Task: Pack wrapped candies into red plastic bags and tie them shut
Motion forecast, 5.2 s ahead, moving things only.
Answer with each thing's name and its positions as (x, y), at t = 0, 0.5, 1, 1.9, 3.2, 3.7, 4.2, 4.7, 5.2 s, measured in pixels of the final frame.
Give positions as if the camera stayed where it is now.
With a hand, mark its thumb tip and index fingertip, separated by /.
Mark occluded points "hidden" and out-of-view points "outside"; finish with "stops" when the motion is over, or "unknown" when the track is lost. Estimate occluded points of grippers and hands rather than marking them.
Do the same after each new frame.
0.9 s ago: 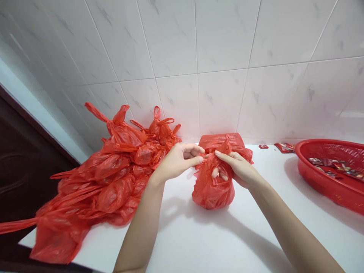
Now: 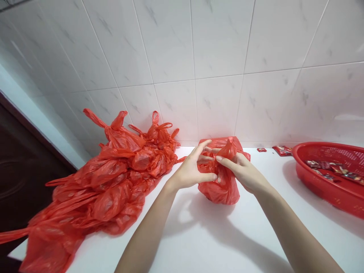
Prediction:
red plastic bag: (220, 182) (208, 190) (213, 177) (210, 170) (153, 129) hidden hidden hidden hidden
left hand: (218, 177)/(212, 141) (224, 172)/(224, 162) (213, 154)/(213, 161) (194, 147)/(190, 152) (160, 118)/(152, 117) (214, 159)/(217, 159) (220, 169)/(226, 162) (221, 177)/(225, 161) (219, 176)/(216, 158)
right hand: (216, 155)/(208, 149) (219, 157)/(216, 166) (226, 164)/(208, 145) (234, 178)/(240, 185) (248, 148)/(244, 150) (244, 154)/(240, 153) (231, 170)/(226, 168) (249, 178)/(245, 176) (254, 169)/(253, 176)

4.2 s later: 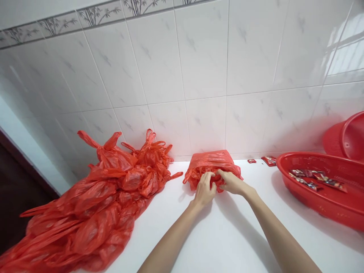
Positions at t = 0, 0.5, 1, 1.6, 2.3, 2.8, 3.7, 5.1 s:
red plastic bag: hidden (228, 182) (225, 189) (236, 175) (251, 167) (240, 168) (241, 192) (233, 177)
left hand: (212, 184)/(218, 176) (214, 192)/(217, 175) (212, 192)/(208, 173) (216, 175)/(219, 174) (225, 179)/(223, 174) (208, 160)/(213, 161) (219, 180)/(216, 163) (202, 176)/(210, 165)
right hand: (223, 184)/(218, 183) (239, 191)/(235, 190) (238, 183)/(238, 190) (254, 146)/(253, 152) unknown

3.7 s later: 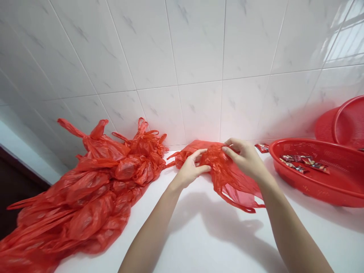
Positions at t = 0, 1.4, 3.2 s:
red plastic bag: (233, 177) (227, 164) (211, 188)
left hand: (212, 166)/(210, 150) (195, 164)/(204, 152) (183, 194)/(196, 182)
right hand: (223, 148)/(224, 154) (240, 146)/(243, 150) (235, 193)/(222, 188)

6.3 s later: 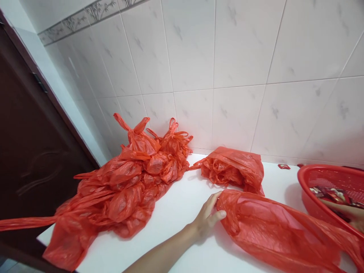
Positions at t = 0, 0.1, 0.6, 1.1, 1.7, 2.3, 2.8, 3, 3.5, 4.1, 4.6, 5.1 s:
red plastic bag: (279, 230) (279, 232) (282, 238) (288, 239) (254, 225) (254, 231) (258, 233) (255, 234) (249, 206) (250, 214) (244, 220) (241, 218)
handful of wrapped candies: (338, 196) (338, 196) (349, 192) (362, 187) (237, 207) (243, 221) (243, 221) (243, 221) hidden hidden hidden hidden
left hand: (226, 212)/(226, 192) (226, 213)/(226, 192) (227, 215)/(227, 194) (233, 225)/(225, 190) (215, 200)/(214, 190) (218, 213)/(226, 206) (222, 222)/(224, 217) (225, 223)/(223, 219) (206, 156)/(203, 161) (214, 152)/(214, 161) (211, 168)/(223, 166) (216, 160)/(213, 164)

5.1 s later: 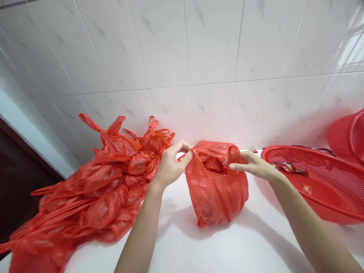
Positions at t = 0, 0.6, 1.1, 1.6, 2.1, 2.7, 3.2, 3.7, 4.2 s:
red plastic bag: (217, 194) (215, 185) (221, 188) (211, 195) (205, 182) (212, 195) stops
left hand: (194, 151)/(192, 154) (204, 151)/(204, 151) (221, 161)/(223, 163) (200, 148)/(200, 151) (186, 141)/(185, 142) (205, 161)/(206, 162) (205, 153)/(204, 157) (206, 158)/(211, 154) (198, 162)/(199, 162)
right hand: (229, 165)/(226, 166) (225, 148)/(231, 161) (225, 160)/(223, 156) (218, 185)/(206, 174) (219, 145)/(217, 157) (210, 152)/(219, 165) (201, 170)/(212, 176) (208, 156)/(213, 169) (210, 155)/(218, 167)

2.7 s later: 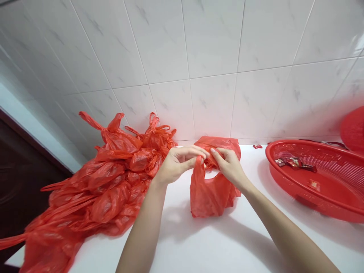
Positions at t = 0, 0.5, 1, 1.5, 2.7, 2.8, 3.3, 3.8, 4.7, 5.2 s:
left hand: (203, 158)/(205, 159) (204, 149)/(203, 153) (204, 155)/(210, 150) (196, 159)/(197, 158) (211, 161)/(208, 148) (212, 165)/(210, 147) (204, 166)/(200, 172) unknown
right hand: (210, 148)/(219, 161) (200, 167)/(212, 172) (208, 152)/(213, 165) (210, 151)/(218, 163) (204, 157)/(218, 173) (206, 155)/(219, 171) (217, 171)/(212, 171) (211, 161)/(207, 160) (246, 201)/(244, 213) (227, 160)/(226, 162)

